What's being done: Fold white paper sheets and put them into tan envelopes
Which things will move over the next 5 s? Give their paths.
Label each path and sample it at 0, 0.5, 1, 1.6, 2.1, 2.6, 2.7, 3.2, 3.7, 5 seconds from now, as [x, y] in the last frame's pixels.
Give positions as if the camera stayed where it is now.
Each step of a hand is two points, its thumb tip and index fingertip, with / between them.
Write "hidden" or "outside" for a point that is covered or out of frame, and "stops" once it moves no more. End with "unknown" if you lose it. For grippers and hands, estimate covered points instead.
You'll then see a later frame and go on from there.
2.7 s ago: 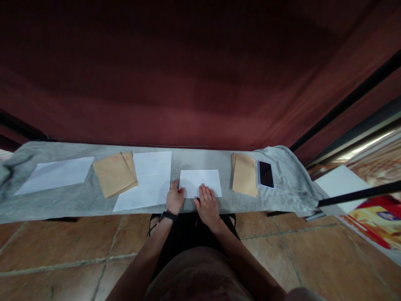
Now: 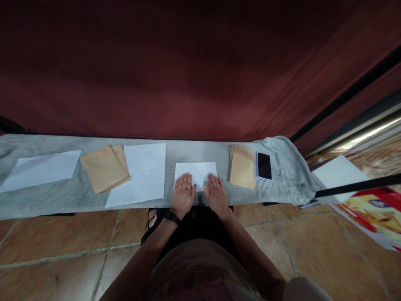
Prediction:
folded white paper sheet: [195, 176] [196, 176] [196, 176] [196, 176] [195, 161] [188, 187] [190, 187] [194, 181] stops
left hand: [193, 188]/[191, 176] [194, 177]/[192, 167] [187, 176]/[181, 167] [188, 183]/[181, 172] [181, 181]/[176, 171] unknown
right hand: [205, 187]/[207, 177] [201, 176]/[202, 167] [210, 175]/[215, 166] [215, 178]/[215, 177] [214, 167]/[211, 164] [193, 207]/[188, 207] [196, 208]/[190, 205] [213, 198]/[202, 190] [209, 201]/[201, 192] [209, 198]/[201, 193]

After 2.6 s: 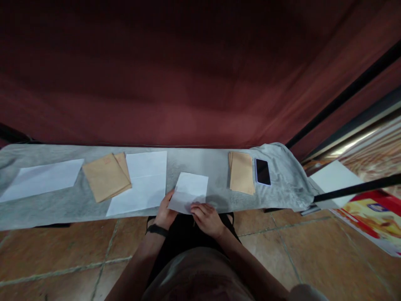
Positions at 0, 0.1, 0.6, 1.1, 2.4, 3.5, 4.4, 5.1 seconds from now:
folded white paper sheet: [190, 193] [191, 194] [195, 187] [194, 186] [195, 188] [197, 182] stops
right hand: [195, 214]/[189, 213] [198, 215]/[191, 212] [214, 205]/[203, 197] [210, 207]/[202, 199] [210, 205]/[202, 200] [212, 189]/[212, 180] stops

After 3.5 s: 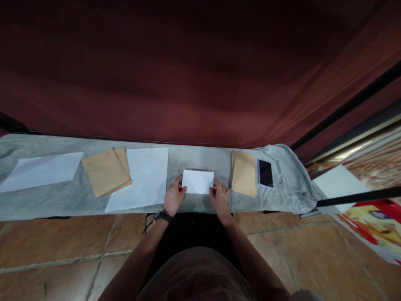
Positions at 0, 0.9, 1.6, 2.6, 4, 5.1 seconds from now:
left hand: [184, 188]/[181, 177] [184, 188]/[182, 180] [184, 188]/[183, 181] [186, 185]/[186, 184] [180, 192]/[184, 183] [193, 195]/[188, 182]
right hand: [213, 189]/[214, 180] [212, 190]/[214, 181] [211, 189]/[212, 181] [205, 200]/[197, 192] [203, 195]/[209, 183] [206, 196]/[211, 183]

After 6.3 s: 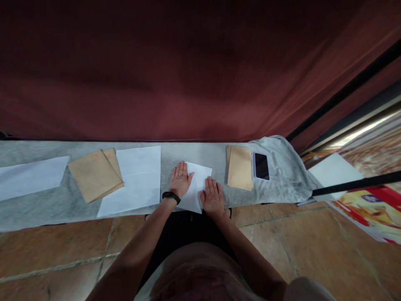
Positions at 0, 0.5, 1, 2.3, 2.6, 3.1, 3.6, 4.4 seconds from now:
left hand: [191, 175]/[185, 165] [198, 203]/[198, 188] [189, 207]/[197, 196] [181, 190]/[179, 183] [181, 191]/[179, 182] [193, 193]/[196, 180] [193, 191]/[188, 179] [204, 201]/[205, 188]
right hand: [202, 193]/[206, 180] [200, 185]/[201, 175] [209, 187]/[209, 176] [213, 188]/[211, 183] [212, 189]/[211, 181] [195, 191]/[194, 181] [200, 190]/[202, 178] [208, 190]/[209, 179]

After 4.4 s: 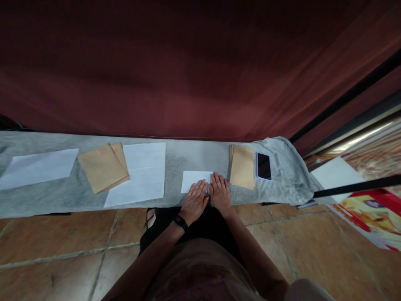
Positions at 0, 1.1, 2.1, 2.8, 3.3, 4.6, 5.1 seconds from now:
left hand: [206, 197]/[208, 185] [195, 185]/[192, 173] unknown
right hand: [211, 186]/[212, 176] [200, 193]/[198, 182] [212, 182]/[213, 171] [208, 198]/[208, 186] [209, 198]/[209, 187] [204, 191]/[203, 181] [209, 180]/[212, 169]

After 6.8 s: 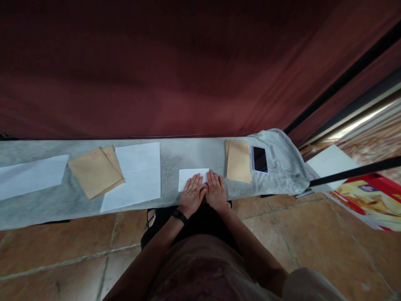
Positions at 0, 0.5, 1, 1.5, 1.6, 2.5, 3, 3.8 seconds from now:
left hand: [204, 190]/[203, 178] [196, 192]/[190, 179] [191, 192]/[183, 180] [200, 190]/[198, 177] [205, 188]/[203, 176] [196, 181]/[190, 169] [197, 184]/[194, 172] [207, 182]/[206, 171]
right hand: [207, 185]/[208, 174] [206, 185]/[208, 174] [209, 185]/[209, 175] [205, 190]/[201, 178] [202, 192]/[199, 180] [205, 190]/[208, 178] [208, 192]/[209, 180] [211, 198]/[208, 188]

